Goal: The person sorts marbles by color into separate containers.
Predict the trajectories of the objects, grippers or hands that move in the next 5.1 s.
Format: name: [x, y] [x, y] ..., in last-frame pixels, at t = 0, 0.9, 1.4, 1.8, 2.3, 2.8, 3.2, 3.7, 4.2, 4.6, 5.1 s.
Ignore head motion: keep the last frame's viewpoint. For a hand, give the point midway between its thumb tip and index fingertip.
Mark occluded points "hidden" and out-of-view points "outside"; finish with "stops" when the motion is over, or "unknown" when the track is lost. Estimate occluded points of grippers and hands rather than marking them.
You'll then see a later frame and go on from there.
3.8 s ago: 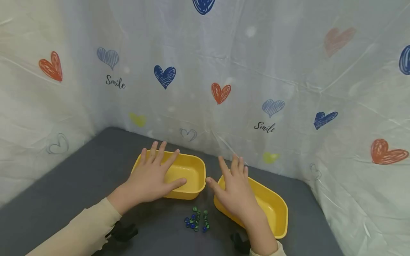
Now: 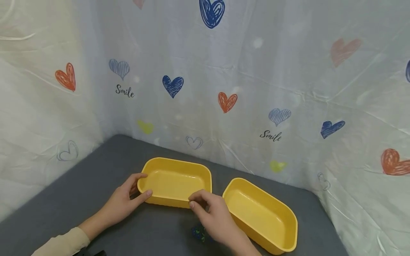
green glass marble: [190, 201] [201, 180] [169, 190] stops
right hand: [188, 203] [198, 181] [197, 181] [198, 182] [197, 184] [199, 187] [200, 201] [210, 219] [210, 226] stops

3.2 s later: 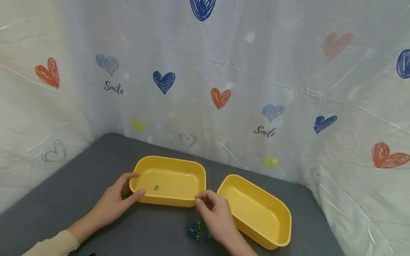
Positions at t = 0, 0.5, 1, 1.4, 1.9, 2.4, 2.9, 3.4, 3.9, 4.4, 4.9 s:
green glass marble: [207, 222] [207, 222] [207, 222] [207, 222] [207, 221] [208, 215] [207, 208] [200, 194] [191, 181] [189, 178] [172, 181]
right hand: [194, 199] [203, 218] [204, 224] [203, 225] [204, 223] [204, 215] [203, 208] [196, 196] [188, 182] [186, 178] [185, 180]

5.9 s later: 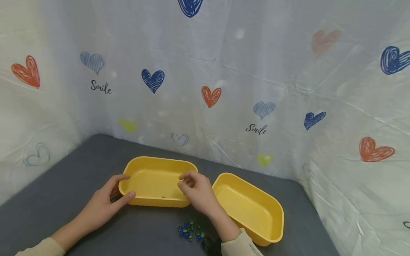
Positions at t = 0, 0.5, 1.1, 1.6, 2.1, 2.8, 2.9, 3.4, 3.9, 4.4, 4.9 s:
green glass marble: [199, 227] [199, 227] hidden hidden hidden [196, 225] [196, 226] [196, 224] [196, 223] [195, 216] [192, 202]
right hand: [177, 182] [176, 184] [175, 193] [185, 208] [193, 222] [191, 227] [191, 227] [192, 226] [192, 224] [192, 217] [189, 204]

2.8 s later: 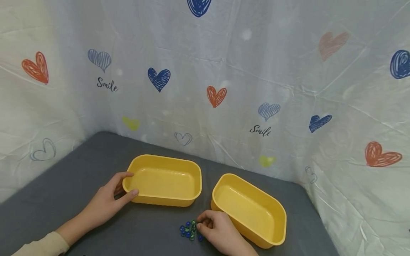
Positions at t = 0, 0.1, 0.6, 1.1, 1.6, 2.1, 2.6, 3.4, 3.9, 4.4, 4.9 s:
green glass marble: [199, 225] [198, 225] [198, 224] [198, 222] [198, 215] [195, 201] [187, 185] [177, 179] [177, 179] [179, 179] [152, 193]
right hand: [194, 226] [194, 226] [194, 225] [194, 224] [195, 217] [192, 203] [184, 187] [174, 180] stops

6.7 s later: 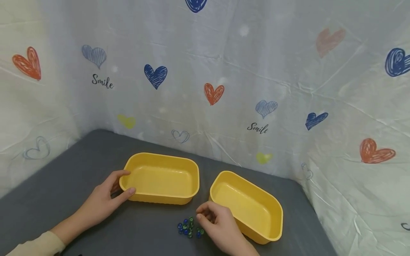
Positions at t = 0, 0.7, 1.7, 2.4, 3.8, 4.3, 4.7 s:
green glass marble: [202, 231] [202, 231] [202, 232] [202, 224] [188, 166] [187, 159] [187, 161]
right hand: [195, 214] [197, 227] [200, 235] [199, 225] [183, 176] stops

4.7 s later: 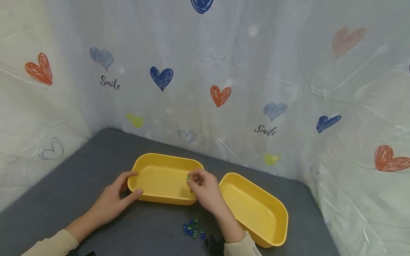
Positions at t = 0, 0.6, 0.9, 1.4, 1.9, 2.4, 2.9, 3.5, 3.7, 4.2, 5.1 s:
green glass marble: [189, 178] [168, 199] [168, 199] [168, 199] [168, 199] hidden hidden hidden hidden hidden hidden
green glass marble: [202, 231] [202, 231] [202, 231] [202, 231] [201, 229] [200, 226] [201, 221] [191, 183] [188, 176] [186, 175] hidden
right hand: [186, 179] [186, 180] [189, 184] [195, 205] [197, 227] [197, 231] [198, 223] [187, 186] [184, 179] [182, 178] [185, 186]

